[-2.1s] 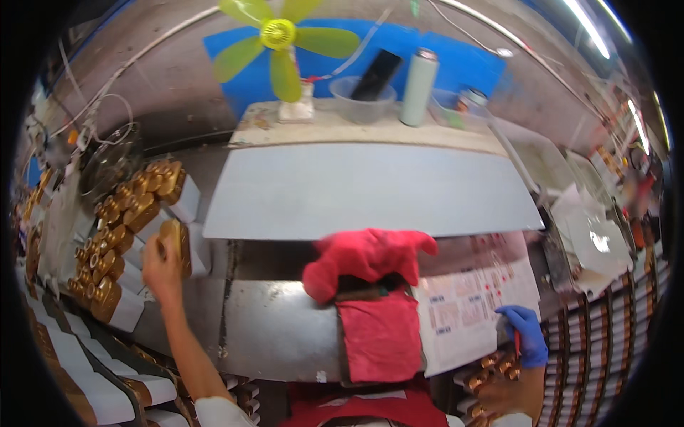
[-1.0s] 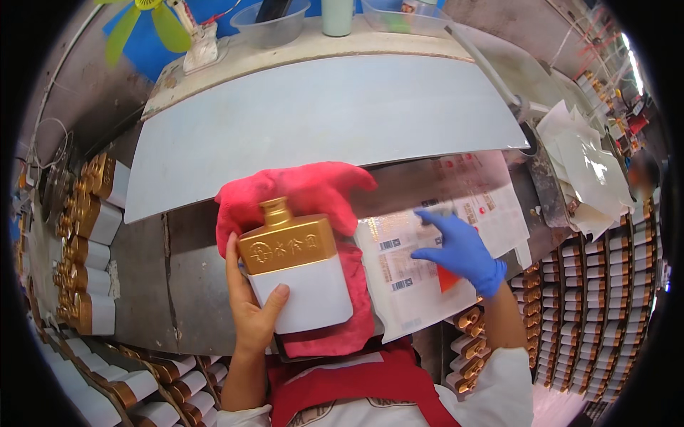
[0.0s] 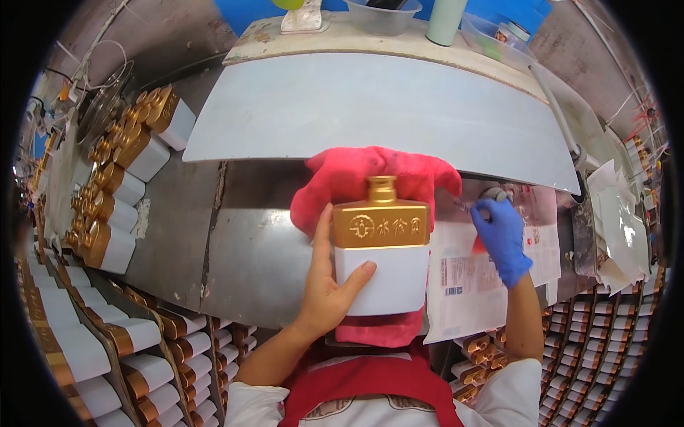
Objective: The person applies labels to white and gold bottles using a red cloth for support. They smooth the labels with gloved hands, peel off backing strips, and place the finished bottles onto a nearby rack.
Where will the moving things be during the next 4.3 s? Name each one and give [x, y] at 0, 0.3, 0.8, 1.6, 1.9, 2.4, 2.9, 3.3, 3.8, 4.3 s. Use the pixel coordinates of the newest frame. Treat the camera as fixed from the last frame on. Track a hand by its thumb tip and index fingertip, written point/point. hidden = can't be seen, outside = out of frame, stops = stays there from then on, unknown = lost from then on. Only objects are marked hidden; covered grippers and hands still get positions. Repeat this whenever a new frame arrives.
red plastic squeegee: [479, 244] [473, 351] [414, 311] [415, 324] [417, 321] [416, 312] [422, 313] [426, 315] [433, 321] [415, 322]
clear printed label with barcode: [460, 205] [419, 316] [382, 278] [376, 279] [378, 278] [381, 276] stops
left hand: [367, 265]/[330, 206] [326, 275]/[328, 216] [366, 270]/[334, 219] [372, 286]/[326, 220] [374, 285]/[328, 218] [376, 283]/[330, 217] [362, 280]/[324, 219] [349, 274]/[326, 217] [332, 319]/[302, 260] [361, 278]/[325, 218]
right hand: [475, 213]/[482, 209] [446, 306]/[448, 295] [413, 273]/[421, 262] [397, 289]/[423, 241] [402, 285]/[428, 234] [401, 276]/[427, 226] [408, 275]/[429, 228] [423, 268]/[430, 237] [434, 276]/[437, 251] [404, 285]/[424, 245]

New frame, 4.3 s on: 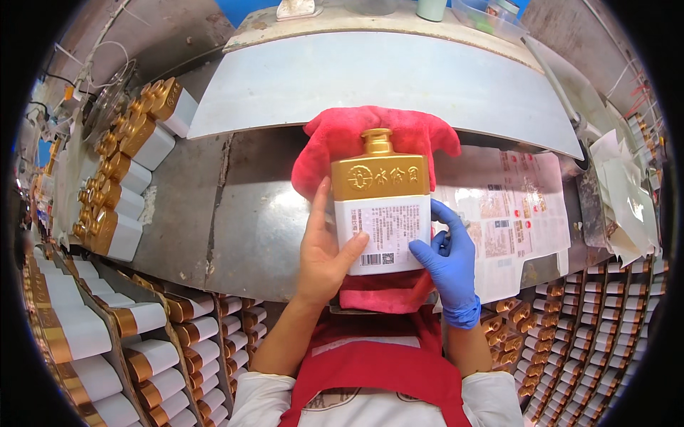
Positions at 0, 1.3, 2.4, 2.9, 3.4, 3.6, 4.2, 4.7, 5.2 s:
red plastic squeegee: [423, 287] [421, 286] [439, 284] [419, 287] [420, 286] [419, 286] [418, 275] [422, 274] [431, 268]
left hand: [364, 237]/[327, 179] [366, 232]/[330, 177] [350, 234]/[330, 184] [369, 239]/[334, 182] [370, 237]/[337, 183] [368, 234]/[332, 179] [379, 224]/[330, 162] [379, 221]/[332, 162] [367, 225]/[331, 167]
right hand: [410, 246]/[429, 207] [406, 240]/[427, 204] [432, 238]/[434, 211] [406, 242]/[430, 203] [405, 239]/[427, 202] [406, 238]/[428, 201] [395, 225]/[430, 174] [399, 226]/[430, 175] [410, 222]/[426, 181]

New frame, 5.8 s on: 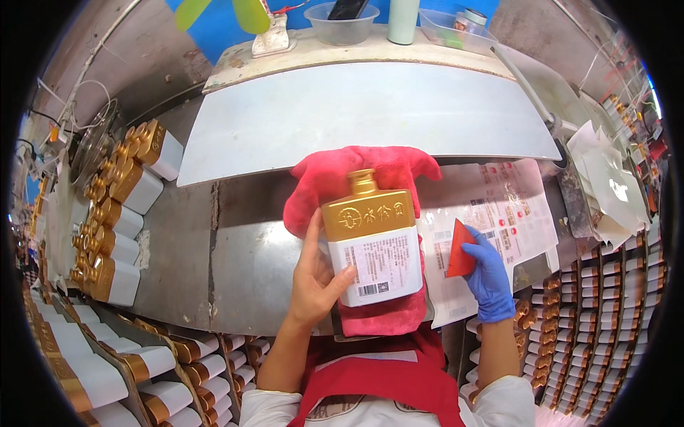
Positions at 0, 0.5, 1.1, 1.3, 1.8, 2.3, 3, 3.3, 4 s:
red plastic squeegee: [461, 251] [437, 249] [365, 267] [373, 280] [424, 299] [423, 293] [360, 328] [354, 270] hidden
left hand: [353, 269]/[321, 210] [357, 270]/[323, 212] [319, 259]/[326, 220] [315, 263]/[325, 222] [374, 340]/[364, 310] [357, 331]/[337, 312] [373, 288]/[352, 251] [373, 290]/[352, 254] [369, 293]/[331, 242]
right hand: [471, 238]/[460, 226] [441, 242]/[456, 219] [381, 280]/[367, 280] [388, 311]/[373, 311] [435, 318]/[430, 321] [442, 302]/[436, 302] [377, 320]/[371, 311] [363, 297]/[353, 294] [417, 279]/[418, 249]

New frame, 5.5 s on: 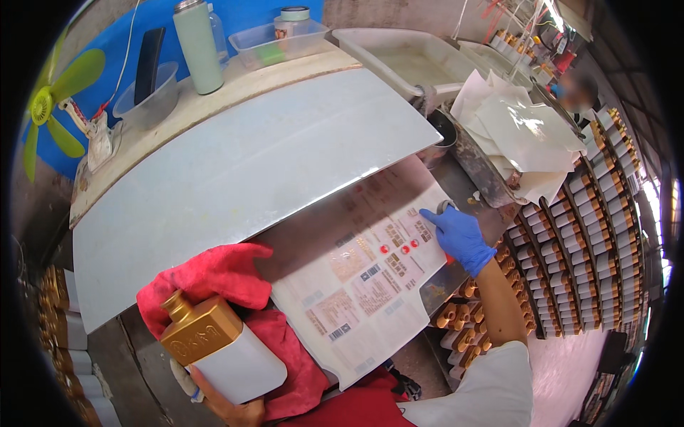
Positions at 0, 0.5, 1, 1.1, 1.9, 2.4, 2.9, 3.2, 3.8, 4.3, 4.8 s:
white and gold bottle: [223, 349] [224, 348] [222, 350] [223, 350] [222, 349] [223, 347] [222, 348] [205, 360] [201, 359] [203, 354] [207, 353]
red plastic squeegee: [450, 257] [470, 236] [478, 226] [477, 228] [485, 223] [471, 223] [476, 225] [411, 294] [268, 338] stops
small thin label strip: hidden hidden [443, 210] [442, 211] hidden hidden hidden [351, 263] [200, 305] [199, 307] [196, 310]
left hand: [251, 381]/[190, 366] [249, 377]/[186, 367] [245, 382]/[196, 368] [246, 382]/[192, 369] [265, 374]/[203, 359] [260, 376]/[199, 359] [263, 379]/[202, 359] [240, 395]/[174, 354] [188, 312]/[182, 295] stops
right hand: [441, 223]/[426, 209] [460, 207]/[461, 197] [452, 210]/[456, 206] [451, 212]/[456, 208] [467, 202]/[466, 202] [455, 203]/[456, 201] [464, 197]/[465, 195] [363, 262]/[366, 256] [210, 302]/[219, 294] [210, 304]/[218, 300] [204, 304]/[212, 300]

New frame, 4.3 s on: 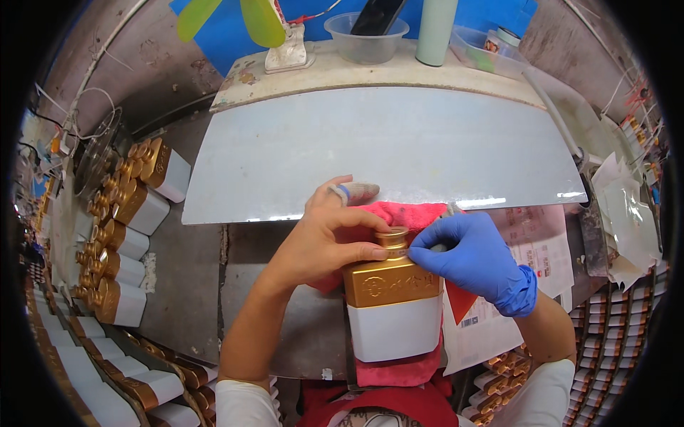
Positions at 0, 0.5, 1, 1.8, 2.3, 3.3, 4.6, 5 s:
left hand: [380, 260]/[384, 233] [376, 256]/[381, 228] [377, 255]/[381, 231] [383, 256]/[381, 231] [367, 238]/[381, 223] [378, 258]/[374, 254] [368, 253]/[368, 241] [376, 262]/[387, 228]

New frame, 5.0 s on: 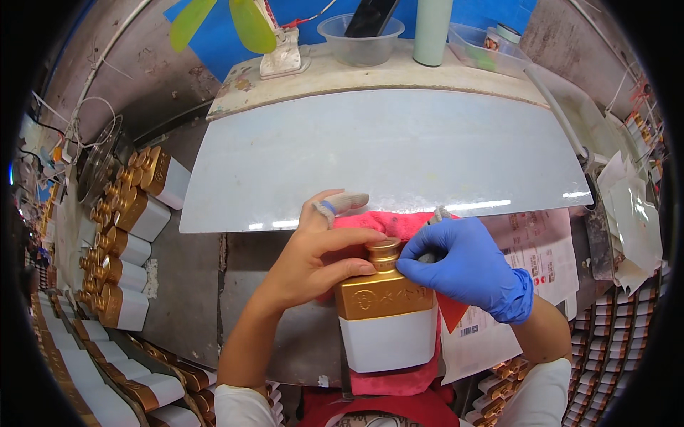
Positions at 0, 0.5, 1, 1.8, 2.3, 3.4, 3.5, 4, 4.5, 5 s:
red plastic squeegee: [450, 312] [452, 312] [449, 298] [459, 270] [465, 266] [467, 285] [468, 285] [469, 291] [467, 316] [462, 344]
small thin label strip: [385, 265] [385, 266] [379, 266] [383, 262] [394, 256] [396, 256] [396, 256] [394, 258] [392, 261] [387, 260]
left hand: [368, 272]/[379, 238] [371, 270]/[378, 243] [366, 270]/[373, 245] [360, 262]/[383, 240] [377, 258]/[385, 243] [379, 261]/[392, 244] [379, 261]/[391, 243] [377, 261]/[386, 246] [376, 262]/[382, 244] [368, 262]/[382, 235]
right hand: [407, 264]/[410, 261] [408, 262]/[409, 261] [389, 269]/[403, 220] [406, 254]/[416, 205] [418, 251]/[425, 202] [430, 266]/[436, 215] [430, 266]/[436, 214] [439, 257]/[443, 212] [431, 302]/[413, 247] [441, 278]/[412, 229]

